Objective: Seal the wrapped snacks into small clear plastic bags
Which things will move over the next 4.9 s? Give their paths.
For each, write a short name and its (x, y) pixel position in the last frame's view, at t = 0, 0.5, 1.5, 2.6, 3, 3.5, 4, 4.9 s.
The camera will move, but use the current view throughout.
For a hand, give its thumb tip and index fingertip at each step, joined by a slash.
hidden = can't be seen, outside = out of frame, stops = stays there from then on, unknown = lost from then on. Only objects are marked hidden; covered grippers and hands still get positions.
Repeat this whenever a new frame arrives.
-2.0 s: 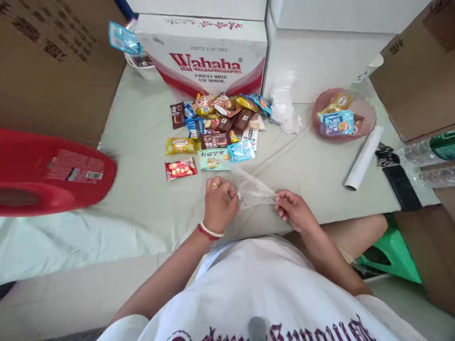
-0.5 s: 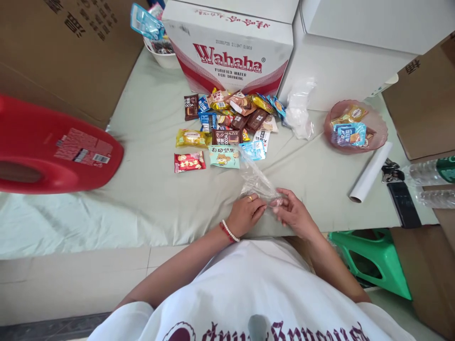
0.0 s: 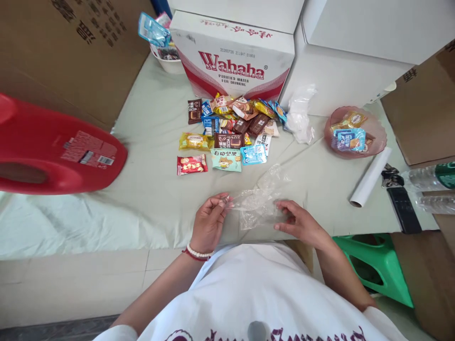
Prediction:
clear plastic bag: (259, 199) (253, 202) (256, 199) (248, 199) stops
pair of brown snack packets: (252, 124) (252, 124) (252, 124) (247, 118) (244, 115) (290, 163) (246, 181) (251, 181)
left hand: (226, 202)/(222, 206) (235, 203)/(230, 187) (238, 196)/(245, 185) (237, 199)/(239, 182) (241, 202)/(240, 182) (239, 192)/(240, 175) (230, 194)/(230, 175) (209, 237)/(219, 236)
right hand: (275, 225)/(275, 207) (264, 194)/(262, 195) (279, 188)/(280, 195) unknown

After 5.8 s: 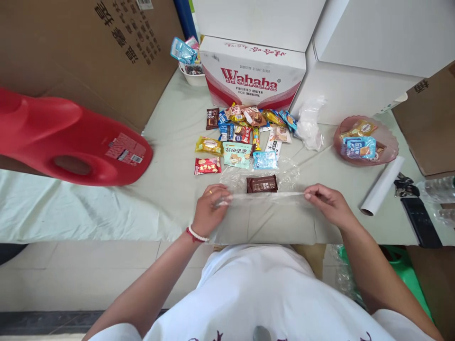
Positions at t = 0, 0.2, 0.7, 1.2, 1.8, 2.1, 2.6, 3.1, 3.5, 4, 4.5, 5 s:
clear plastic bag: (262, 189) (259, 181) (266, 183) (255, 184) (255, 186) (266, 185) (270, 185) (250, 181) (262, 180) (401, 135) (377, 132) (386, 136)
pair of brown snack packets: (262, 185) (262, 185) (268, 184) (266, 185) (253, 186) (258, 186) (264, 184) (251, 181) (261, 181) (400, 135) (377, 132) (386, 136)
left hand: (229, 196)/(232, 197) (222, 177)/(219, 175) (259, 191)/(270, 183) (260, 189)/(266, 185) (238, 183)/(233, 183) (257, 184)/(258, 186) (265, 195)/(268, 183) (240, 185)/(246, 178) (254, 189)/(253, 184) (201, 220)/(202, 210) (203, 219)/(207, 210) (204, 220)/(210, 213)
right hand: (306, 195)/(304, 197) (294, 173)/(294, 176) (262, 159)/(259, 150) (264, 177)/(263, 180) (264, 194)/(250, 194) (262, 198)/(254, 200) (287, 183)/(288, 183) (253, 186)/(252, 180) (259, 187)/(260, 180) (404, 126)/(399, 123) (390, 124)/(383, 127) (316, 134)/(319, 136)

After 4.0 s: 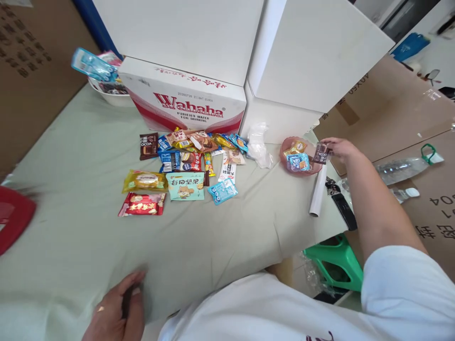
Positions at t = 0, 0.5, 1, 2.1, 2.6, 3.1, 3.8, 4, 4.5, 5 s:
clear plastic bag: (321, 152) (308, 150) (312, 155) stops
pair of brown snack packets: (321, 152) (308, 150) (312, 155) stops
clear plastic bag: hidden hidden (262, 156) (231, 205) (233, 211) (227, 209) (282, 240) (257, 215) (241, 221) (242, 227)
left hand: (139, 292)/(142, 274) (144, 289)/(150, 273) (144, 290)/(154, 276) (227, 217)/(223, 223) (227, 227)/(224, 229) (215, 232)/(213, 227) (256, 227)/(258, 233) (254, 223)/(242, 222) (219, 207)/(218, 213) (209, 208)/(213, 213)
right hand: (322, 145)/(319, 143) (314, 143)/(310, 145) (266, 155)/(268, 157) (244, 225)/(246, 228) (250, 210)/(251, 202) (269, 197)/(272, 198) (252, 184)/(251, 185) (252, 187)/(249, 187) (248, 201)/(242, 204) (253, 198)/(254, 203)

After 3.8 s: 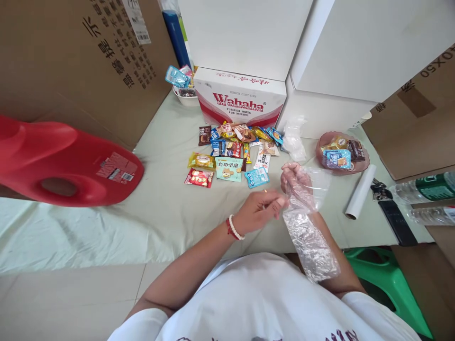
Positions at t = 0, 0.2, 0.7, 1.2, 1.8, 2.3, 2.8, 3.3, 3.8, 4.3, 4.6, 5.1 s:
clear plastic bag: (309, 227) (286, 202) (270, 203) (269, 209) (261, 206) (257, 198) (250, 201) (255, 200) (255, 211) (255, 221) stops
brown cocoa snack packet: hidden hidden hidden hidden hidden hidden hidden hidden hidden (239, 166) (244, 140) (247, 167)
left hand: (286, 200)/(286, 210) (284, 202)/(272, 201) (254, 184)/(252, 191) (245, 185)/(247, 192) (221, 176)/(218, 184) (238, 194)/(231, 208) (212, 211)/(205, 208) (235, 212)/(242, 205) (227, 209)/(220, 228) (236, 244)/(243, 217) (237, 229)/(245, 219) (236, 230)/(244, 218)
right hand: (285, 167)/(284, 170) (284, 173)/(281, 174) (279, 184)/(273, 188) (284, 183)/(285, 189) (284, 182)/(287, 186) (277, 176)/(279, 181) (285, 176)/(286, 178) (265, 206)/(259, 203) (287, 190)/(282, 192) (236, 176)/(240, 171) (237, 142)/(243, 146) (199, 137)/(203, 133)

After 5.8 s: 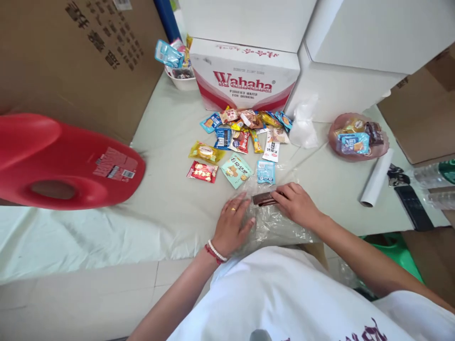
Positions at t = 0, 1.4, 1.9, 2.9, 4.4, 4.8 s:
clear plastic bag: (274, 218) (274, 218) (264, 205) (259, 203) (253, 199) (257, 192)
brown cocoa snack packet: (264, 199) (259, 204) (263, 203) (265, 204) (252, 199) (255, 193)
dark brown cocoa snack packet: (264, 199) (259, 204) (263, 203) (265, 204) (252, 199) (255, 193)
left hand: (252, 218)/(252, 200) (232, 229)/(244, 212) (230, 221)/(234, 221) (257, 211)/(264, 205) (262, 219)/(267, 209) (251, 202)/(246, 197)
right hand: (277, 202)/(270, 195) (267, 213)/(262, 196) (302, 218)/(298, 223) (269, 199)/(264, 201) (261, 197)/(258, 200) (246, 208)/(249, 200)

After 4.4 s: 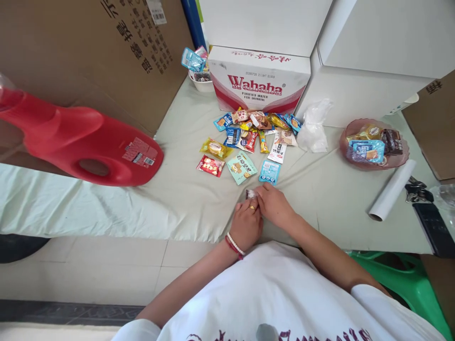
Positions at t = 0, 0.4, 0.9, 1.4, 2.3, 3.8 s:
clear plastic bag: (252, 195) (256, 190) (344, 162) (356, 127) (365, 125) (365, 125)
brown cocoa snack packet: (250, 195) (254, 190) (344, 162) (356, 127) (365, 125) (365, 125)
dark brown cocoa snack packet: (250, 195) (254, 190) (344, 162) (356, 127) (365, 125) (365, 125)
clear plastic bag: hidden hidden hidden hidden (308, 134) (294, 200)
left hand: (258, 216)/(265, 207) (248, 198)/(246, 193) (276, 214)/(276, 211) (382, 257)/(393, 263) outside/(422, 274) (299, 196)/(288, 201)
right hand: (259, 194)/(256, 197) (245, 204)/(248, 197) (360, 167)/(359, 153) (359, 114)/(363, 115) (315, 127)/(315, 128) (296, 212)/(286, 205)

